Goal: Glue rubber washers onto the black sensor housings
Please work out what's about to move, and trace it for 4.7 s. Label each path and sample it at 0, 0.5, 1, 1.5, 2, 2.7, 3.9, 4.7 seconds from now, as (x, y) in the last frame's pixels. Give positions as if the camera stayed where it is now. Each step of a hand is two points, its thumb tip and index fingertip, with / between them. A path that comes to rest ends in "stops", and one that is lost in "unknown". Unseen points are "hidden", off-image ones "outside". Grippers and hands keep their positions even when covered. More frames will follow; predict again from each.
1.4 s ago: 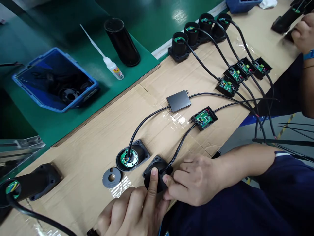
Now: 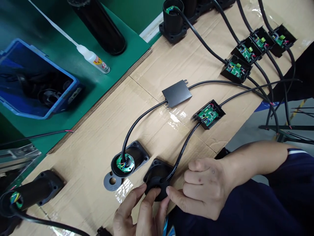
black sensor housing with cable and grey box: (130, 161) (130, 161) (125, 162) (123, 167) (124, 163) (126, 160) (128, 163) (129, 162)
slotted rubber washer: (112, 181) (112, 181) (79, 173) (97, 173) (118, 175) (121, 170) (125, 168) (125, 167)
left hand: (164, 191)/(156, 190) (113, 196)/(89, 191) (76, 188)/(65, 172) (97, 182)/(76, 169) (119, 188)/(100, 166) (114, 180)/(112, 159) (114, 158)/(117, 144) (116, 181)/(116, 164)
right hand: (179, 199)/(168, 189) (160, 186)/(155, 177) (118, 155)/(128, 147) (123, 165)/(136, 158) (122, 161)/(134, 156) (130, 190)/(121, 170) (134, 181)/(131, 168) (134, 182)/(135, 167)

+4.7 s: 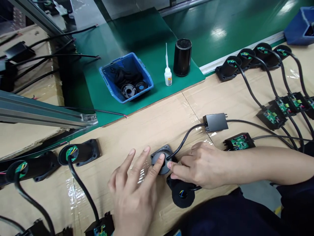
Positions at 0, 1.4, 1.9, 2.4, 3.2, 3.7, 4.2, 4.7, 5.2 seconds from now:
black sensor housing with cable and circuit box: (181, 189) (181, 189) (181, 189) (181, 189) (181, 189) (181, 189) (184, 187) (169, 187) (169, 157)
black sensor housing with cable and grey box: (162, 159) (177, 158) (171, 156) (168, 156) (167, 155) (172, 157) (187, 166) (172, 166) (177, 139)
slotted rubber washer: (183, 195) (183, 195) (183, 195) (183, 195) (183, 195) (183, 195) (183, 194) (167, 194) (166, 157)
slotted rubber washer: (161, 162) (193, 162) (176, 154) (171, 153) (165, 158) (170, 159) (181, 167) (169, 166) (175, 136)
left hand: (151, 171)/(162, 156) (166, 174)/(166, 161) (171, 171)/(164, 163) (168, 170)/(161, 163) (165, 168)/(156, 162) (169, 175)/(162, 167) (190, 194)/(185, 194) (171, 188)/(150, 167) (165, 159)/(164, 139)
right hand: (173, 178)/(172, 165) (179, 168)/(176, 167) (197, 188)/(176, 173) (199, 191)/(183, 181) (188, 146)/(180, 145) (195, 146)/(179, 142) (229, 170)/(218, 158) (230, 164)/(223, 124) (235, 161)/(243, 126)

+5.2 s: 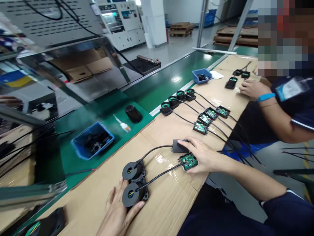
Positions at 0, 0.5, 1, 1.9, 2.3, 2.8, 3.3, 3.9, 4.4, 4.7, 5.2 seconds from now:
black sensor housing with cable and circuit box: (136, 193) (139, 170) (156, 127) (158, 122) stops
black sensor housing with cable and grey box: (135, 172) (143, 152) (160, 118) (160, 112) stops
slotted rubber washer: (131, 194) (135, 170) (155, 125) (157, 119) stops
slotted rubber washer: (130, 170) (139, 150) (159, 115) (159, 109) stops
black sensor housing with cable and circuit box: outside outside outside outside outside outside outside outside outside (100, 218) (121, 205)
black sensor housing with cable and circuit box: (44, 226) (44, 226) (44, 226) (44, 226) (44, 226) (42, 235) outside (46, 230) (74, 206) (107, 188) (123, 178)
left hand: (135, 198)/(128, 177) (141, 176)/(138, 157) (157, 132)/(154, 126) outside outside outside outside outside (76, 223)/(72, 214) (117, 211)/(108, 200) (97, 183)/(114, 163)
right hand: (188, 171)/(178, 142) (197, 170)/(189, 146) (197, 150)/(198, 132) outside unknown

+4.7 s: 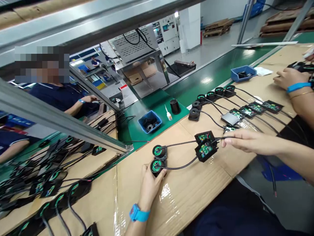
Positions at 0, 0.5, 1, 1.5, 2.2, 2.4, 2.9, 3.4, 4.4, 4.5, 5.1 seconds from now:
black sensor housing with cable and circuit box: (158, 167) (168, 165) (174, 173) (174, 173) (174, 173) (174, 173) (173, 175) (176, 181) (174, 183) stops
black sensor housing with cable and circuit box: (159, 152) (167, 150) (171, 155) stops
white glue bottle with long nozzle: (169, 116) (169, 116) (169, 116) (168, 116) (181, 123) (186, 131) (182, 140) (182, 140) (190, 155) (189, 155) (188, 158)
left hand: (165, 168)/(158, 162) (157, 144)/(163, 137) (148, 127)/(146, 127) (150, 121)/(146, 118) (158, 174)/(159, 170) (163, 181)/(160, 175) (179, 177)/(169, 165) (180, 184)/(179, 182) (180, 186)/(172, 175) stops
right hand: (225, 140)/(221, 148) (222, 131)/(214, 128) (201, 122)/(197, 119) (167, 118)/(167, 115) (176, 127)/(178, 127) (182, 133)/(182, 132) (179, 133)/(178, 139) (179, 134)/(181, 139) (180, 161)/(186, 157) (178, 163)/(185, 159) (176, 167)/(184, 161)

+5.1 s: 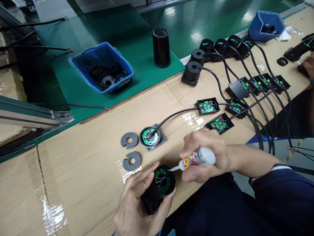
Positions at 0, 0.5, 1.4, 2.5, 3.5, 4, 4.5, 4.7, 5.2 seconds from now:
black sensor housing with cable and circuit box: (158, 188) (159, 187) (159, 187) (161, 176) (159, 177) stops
black sensor housing with cable and circuit box: (152, 137) (152, 137) (152, 137) (152, 137) (148, 147) (148, 148) (150, 151) (150, 150) (153, 137)
white glue bottle with long nozzle: (198, 158) (198, 158) (202, 157) (202, 121) (181, 112) (183, 113) (186, 111) (186, 109) (184, 78)
left hand: (166, 186)/(156, 176) (165, 188)/(155, 175) (167, 186)/(155, 175) (170, 187)/(151, 167) (153, 147)/(144, 136) (154, 148)/(145, 134) (158, 153)/(147, 139) (158, 152)/(149, 140) (153, 144)/(143, 124)
right hand: (175, 185)/(191, 165) (174, 182)/(192, 164) (185, 185)/(195, 164) (198, 106)/(196, 123) (161, 115)/(179, 119) (162, 116)/(178, 120) (163, 114)/(181, 118) (163, 113)/(180, 117) (185, 65)/(176, 76)

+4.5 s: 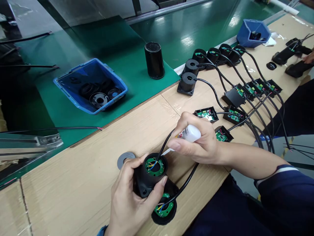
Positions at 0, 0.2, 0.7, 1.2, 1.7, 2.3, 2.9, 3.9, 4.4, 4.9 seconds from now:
black sensor housing with cable and circuit box: (164, 206) (164, 206) (164, 206) (164, 206) (164, 206) (166, 205) (168, 208) (169, 201) (168, 198) (166, 198)
black sensor housing with cable and circuit box: (151, 173) (151, 173) (153, 157) stops
slotted rubber washer: hidden hidden hidden (128, 191) (123, 200) (151, 192) (150, 203) (172, 211) (170, 208) (167, 207)
white glue bottle with long nozzle: (188, 135) (188, 134) (182, 97) (140, 77) (141, 80) stops
left hand: (160, 175)/(147, 161) (160, 174)/(150, 162) (154, 166)/(142, 146) (127, 191)/(110, 190) (131, 209)/(119, 182) (152, 198)/(147, 168) (154, 210)/(139, 184) (178, 224)/(171, 197) (177, 227)/(178, 198) (159, 207)/(167, 194)
right hand: (165, 143)/(183, 144) (164, 143)/(182, 142) (184, 88)/(173, 94) (132, 79)/(135, 75) (189, 187)/(184, 172) (175, 219)/(171, 210) (185, 208)/(183, 202) (190, 205)/(186, 202) outside/(180, 211) (179, 223)/(182, 210)

